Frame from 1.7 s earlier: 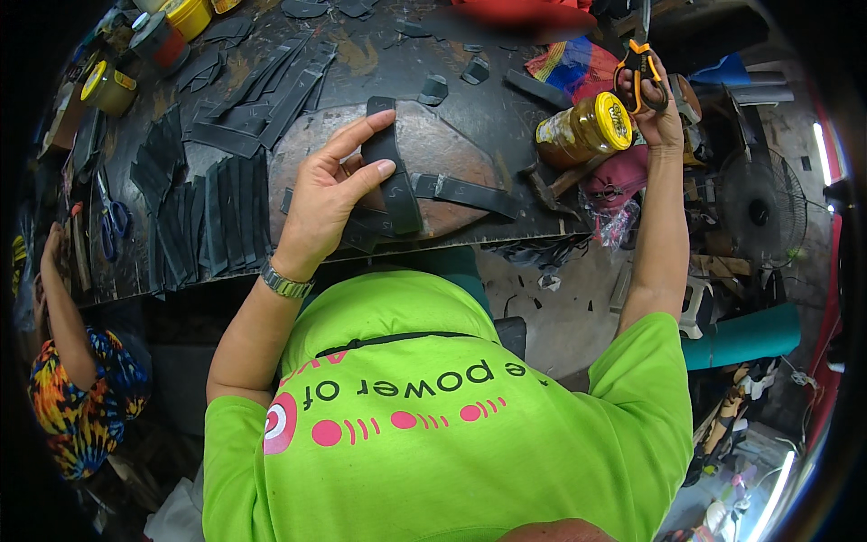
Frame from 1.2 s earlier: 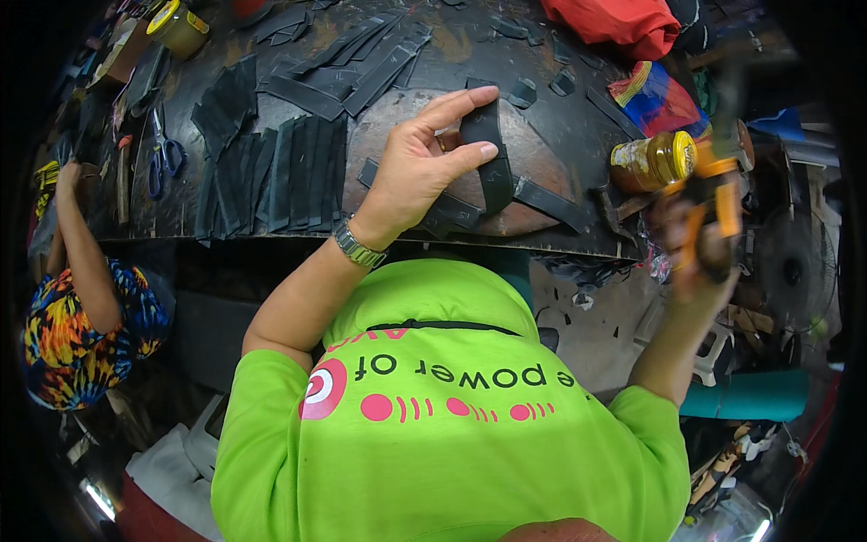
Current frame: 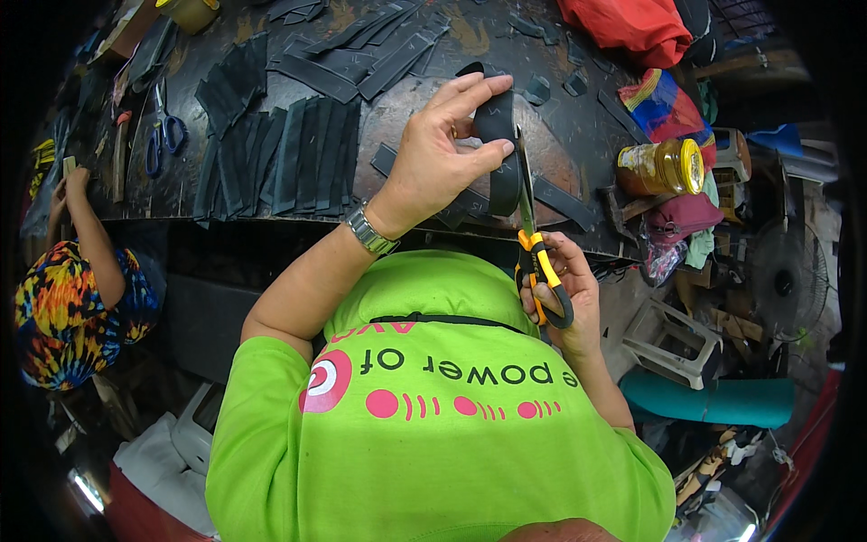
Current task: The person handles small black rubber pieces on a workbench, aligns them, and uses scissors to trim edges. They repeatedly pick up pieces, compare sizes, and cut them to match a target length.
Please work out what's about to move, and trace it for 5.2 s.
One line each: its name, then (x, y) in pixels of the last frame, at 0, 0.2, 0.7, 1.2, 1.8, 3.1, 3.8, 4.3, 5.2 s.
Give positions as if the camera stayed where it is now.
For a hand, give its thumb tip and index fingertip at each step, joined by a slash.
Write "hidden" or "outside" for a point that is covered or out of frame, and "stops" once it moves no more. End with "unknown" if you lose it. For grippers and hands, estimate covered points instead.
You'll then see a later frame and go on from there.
yellow and black scissors: (532, 244) (533, 245) (532, 244) (534, 227) (527, 219) (486, 53) stops
long joined black rubber strap: (499, 135) (500, 137) (502, 134) (502, 145) (509, 145) (466, 113) (669, 112) hidden hidden
left hand: (506, 150)/(509, 82) (508, 151)/(511, 83) (512, 148)/(514, 80) (500, 121)/(509, 84) (505, 139)/(516, 85) (457, 97)/(459, 38) (638, 78)/(644, 59) (589, 74)/(597, 54) (425, 212)/(441, 182)
right hand: (530, 289)/(542, 231) (532, 291)/(542, 232) (528, 288)/(546, 229) (529, 272)/(552, 208) (531, 263)/(544, 198) (496, 59)/(510, 27) (704, 137)/(710, 101) (695, 145)/(708, 121) (547, 81)/(551, 56)

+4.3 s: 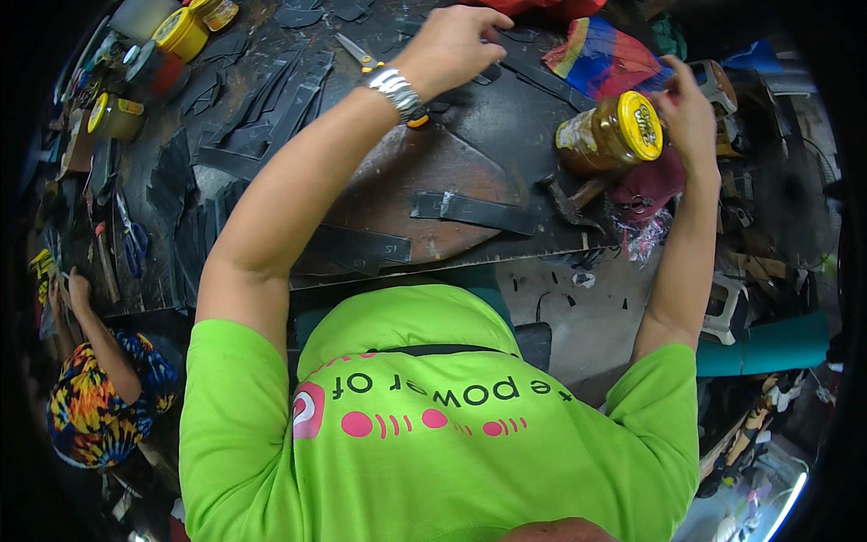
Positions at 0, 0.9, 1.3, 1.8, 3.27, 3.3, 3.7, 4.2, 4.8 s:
black rubber strip: hidden (366, 250) (332, 238) (357, 188) (323, 189) (323, 189) (323, 186) (321, 186) (331, 187)
small black rubber patch: hidden hidden hidden (512, 90) (417, 186) (418, 186) (413, 189) (410, 189) (415, 183)
left hand: (499, 53)/(504, 26) (355, 261)/(359, 230) (353, 248)/(353, 226) (357, 178)/(355, 159) (369, 230)/(369, 206) (370, 231)/(369, 206) (380, 239)/(378, 204) (379, 238)/(378, 202) (378, 232)/(380, 198)
right hand: (653, 92)/(660, 59) (462, 75)/(459, 47) (463, 73)/(458, 40) (493, 74)/(489, 32) (399, 183)/(394, 106) (399, 183)/(394, 106) (398, 183)/(394, 107) (399, 179)/(386, 111) (415, 167)/(414, 99)

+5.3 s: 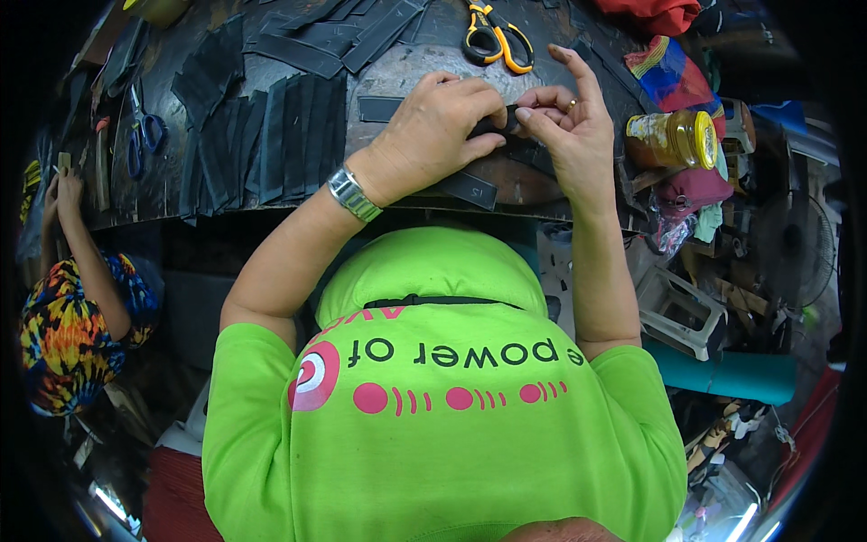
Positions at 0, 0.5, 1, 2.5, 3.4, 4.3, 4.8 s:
black rubber strip: (532, 156) (556, 160) (578, 131) (555, 107) stops
small black rubber patch: (507, 119) (475, 126) (474, 125) (495, 114) (501, 115) stops
left hand: (493, 144)/(495, 121) (479, 138)/(493, 122) (479, 137)/(495, 118) (476, 128)/(492, 117) stops
right hand: (520, 114)/(550, 50) (557, 181)/(574, 118) (558, 148)/(570, 86) (525, 131)/(543, 74) (527, 132)/(541, 74) (527, 131)/(538, 75) (526, 131)/(545, 70)

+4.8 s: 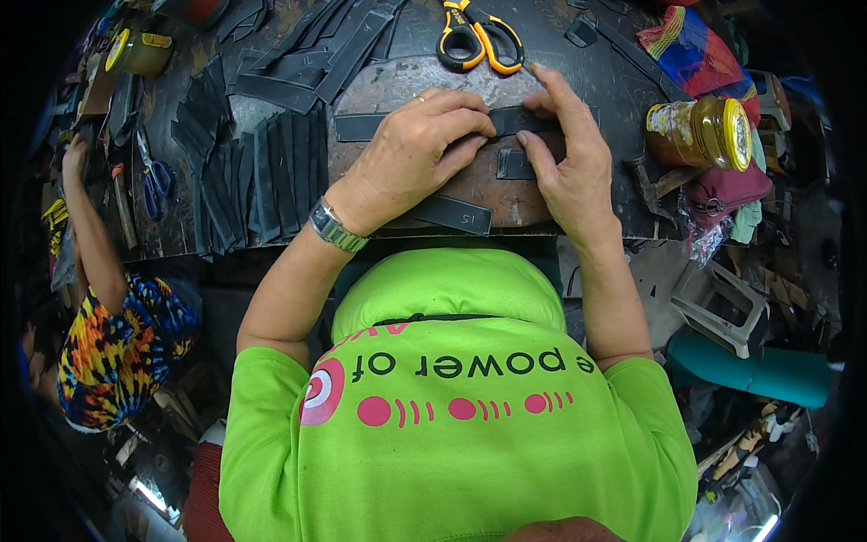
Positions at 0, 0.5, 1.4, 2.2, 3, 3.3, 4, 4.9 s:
yellow and black scissors: (469, 20) (469, 20) (469, 20) (469, 20) (469, 20) (469, 20) (544, 41) (513, 200)
black rubber strip: (371, 127) (372, 127) (398, 125) (383, 124) (401, 108) (412, 101) (394, 84) (397, 72)
black rubber strip: (534, 122) (539, 127) (549, 123) (549, 121) (512, 171) (477, 174) (452, 156) (451, 153)
small black rubber patch: (496, 123) (498, 124) (506, 121) (511, 120) (460, 132) (443, 129) (422, 114) (420, 108)
left hand: (475, 142)/(486, 129) (475, 136)/(486, 120) (493, 196)/(500, 122) (494, 191)/(501, 112) (474, 159)/(498, 150) (463, 149)/(469, 117) (432, 130)/(413, 68) (435, 119)/(402, 52)
right hand: (528, 136)/(535, 67) (535, 130)/(536, 49) (537, 125)/(565, 50) (534, 128)/(552, 54) (517, 145)/(518, 57) (495, 41)/outside (562, 114)/(555, 38) (514, 268)/(507, 189)

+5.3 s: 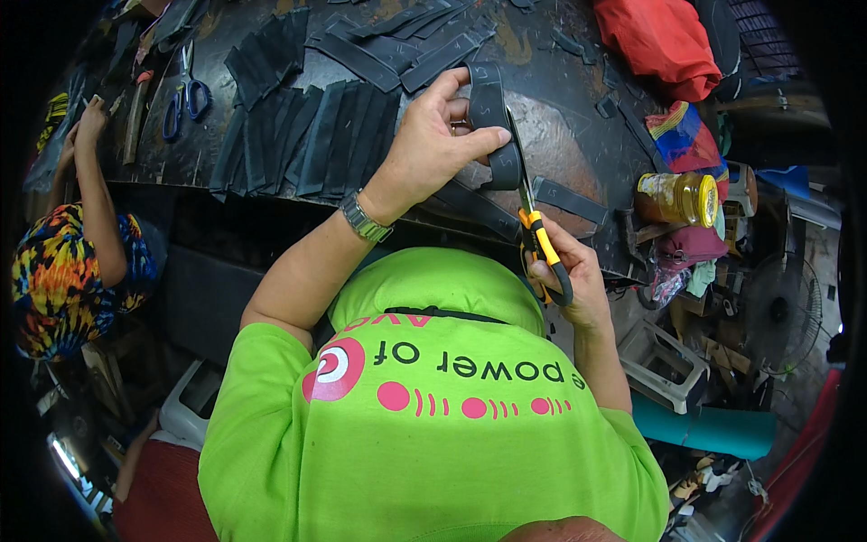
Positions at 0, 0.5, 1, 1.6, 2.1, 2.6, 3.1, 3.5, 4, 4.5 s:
yellow and black scissors: (532, 224) (567, 136) (553, 103) stops
black rubber strip: (486, 92) (492, 101) (488, 96) (605, 69) hidden hidden hidden hidden hidden hidden
black rubber strip: (504, 171) (517, 166) (523, 150) (668, 123) hidden hidden hidden hidden hidden hidden
black rubber strip: (477, 210) (477, 210) (477, 210) (477, 210) (482, 210) (484, 176) (494, 169) (497, 169) hidden hidden
small black rubber patch: (493, 126) (502, 128) (509, 123) (639, 102) hidden hidden hidden hidden hidden hidden
small black rubber patch: (607, 107) (607, 107) (607, 107) (607, 107) (607, 107) (607, 107) (607, 107) (604, 103) (565, 125) (509, 152)
left hand: (505, 139)/(488, 80) (511, 140)/(506, 93) (493, 114)/(510, 96) (574, 76)/(586, 76) (476, 215)/(491, 187) (464, 185)/(472, 170) (478, 191)/(488, 177) (480, 191)/(488, 179) (517, 164)/(524, 126) (496, 167)/(501, 148)
right hand: (524, 270)/(526, 214) (569, 178)/(609, 111) (540, 149)/(577, 83) (682, 145)/(696, 97) (702, 172)/(705, 150) (560, 210)/(571, 161) (614, 107)/(627, 68) (597, 112)/(608, 80) (591, 141)/(611, 96) (528, 161)/(547, 102)

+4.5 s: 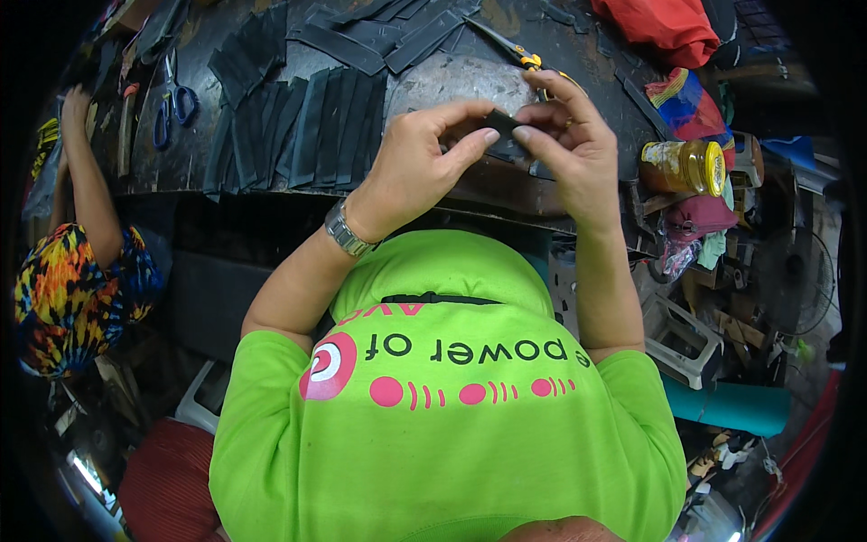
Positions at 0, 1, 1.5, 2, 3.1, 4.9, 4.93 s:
black rubber strip: hidden (455, 130) (454, 131) (453, 129) (421, 138) (431, 123) (431, 123)
small black rubber patch: (503, 126) (528, 158) (526, 159) (526, 159) (499, 158) (513, 162) (513, 162)
left hand: (490, 142)/(494, 122) (488, 224)/(507, 166) (489, 228)/(514, 164) (480, 226)/(511, 164) (501, 171)/(510, 155) (502, 180)/(514, 165) (502, 180)/(514, 166)
right hand: (523, 134)/(538, 71) (536, 149)/(553, 97) (533, 148)/(549, 98) (530, 148)/(547, 96) (552, 151)/(586, 108) (549, 176)/(573, 131) (549, 176)/(572, 131)

